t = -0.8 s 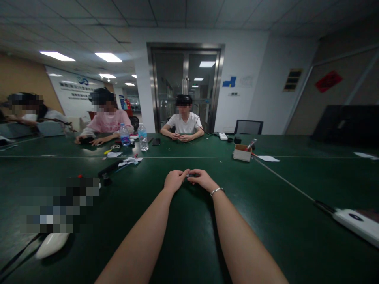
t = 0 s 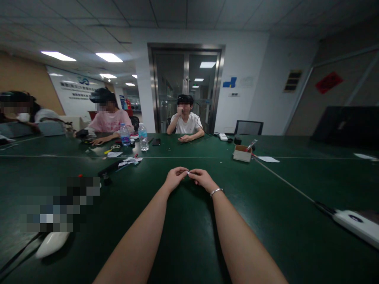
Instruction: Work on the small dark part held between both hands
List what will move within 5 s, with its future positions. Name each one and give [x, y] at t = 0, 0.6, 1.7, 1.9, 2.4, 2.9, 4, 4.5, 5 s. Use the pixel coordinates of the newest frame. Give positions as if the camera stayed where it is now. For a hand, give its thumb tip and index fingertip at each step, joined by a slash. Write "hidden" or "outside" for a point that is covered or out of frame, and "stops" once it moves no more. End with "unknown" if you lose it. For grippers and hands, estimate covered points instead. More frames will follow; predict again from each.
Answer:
small black plug adapter with metal tip: [190, 174] [189, 175] [191, 173] [190, 174] [189, 175] [186, 174] [189, 175] [207, 174] hidden
left hand: [189, 172]/[189, 171] [187, 170]/[185, 176] [185, 171]/[186, 164] [186, 173]/[189, 171] [187, 170]/[186, 175] [183, 166]/[180, 178] [186, 170]/[185, 178] [183, 167]/[183, 177] [188, 171]/[187, 176]
right hand: [188, 175]/[188, 174] [190, 176]/[188, 172] [192, 174]/[190, 170] [191, 175]/[189, 172] [190, 177]/[188, 173] [185, 178]/[184, 173] [187, 180]/[185, 174] [205, 179]/[208, 174] [247, 167]/[256, 162]

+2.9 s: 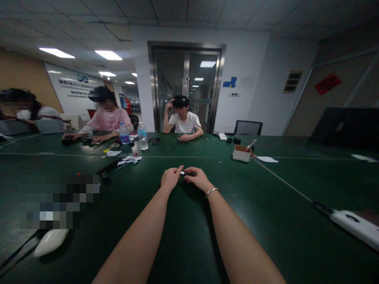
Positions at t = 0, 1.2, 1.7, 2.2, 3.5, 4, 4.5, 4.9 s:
small black plug adapter with metal tip: [185, 174] [188, 175] [207, 174] hidden [260, 182] [261, 183] [268, 184] [268, 184]
small black plug adapter with metal tip: [105, 178] [105, 178] [105, 178] [105, 178] [107, 180] [149, 172] [182, 170] [188, 173]
left hand: [183, 166]/[180, 178] [185, 169]/[184, 178] [182, 167]/[183, 176] [188, 170]/[186, 176] [105, 178]/[107, 175] [151, 171]/[149, 170] [189, 172]/[185, 172] [189, 172]/[188, 169]
right hand: [184, 178]/[183, 172] [186, 179]/[184, 173] [204, 178]/[207, 174] [246, 167]/[255, 161] [263, 176]/[264, 175] [262, 177]/[263, 176] [259, 168]/[261, 163] [189, 179]/[190, 174]

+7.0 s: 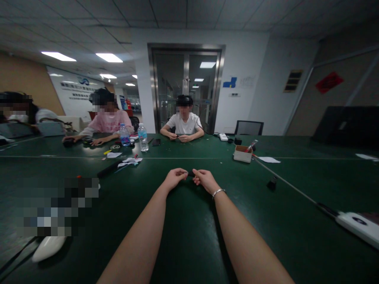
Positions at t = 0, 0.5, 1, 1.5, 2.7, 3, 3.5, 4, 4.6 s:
left hand: [189, 174]/[188, 173] [189, 173]/[187, 175] [187, 169]/[185, 179] [185, 168]/[184, 179] [186, 168]/[183, 180] [186, 168]/[183, 180] [188, 172]/[187, 176] [189, 175]/[187, 170] [186, 169]/[186, 174]

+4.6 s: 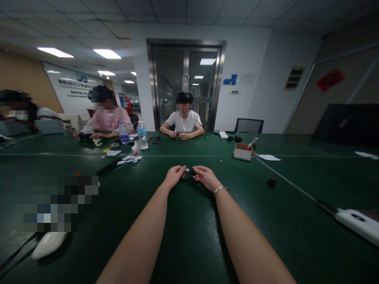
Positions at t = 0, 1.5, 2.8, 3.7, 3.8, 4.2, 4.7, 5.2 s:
left hand: [186, 167]/[186, 171] [187, 168]/[186, 170] [188, 171]/[186, 171] [186, 167]/[183, 178] [186, 167]/[183, 178] [186, 166]/[183, 178] [186, 167]/[187, 175] [187, 168]/[185, 171]

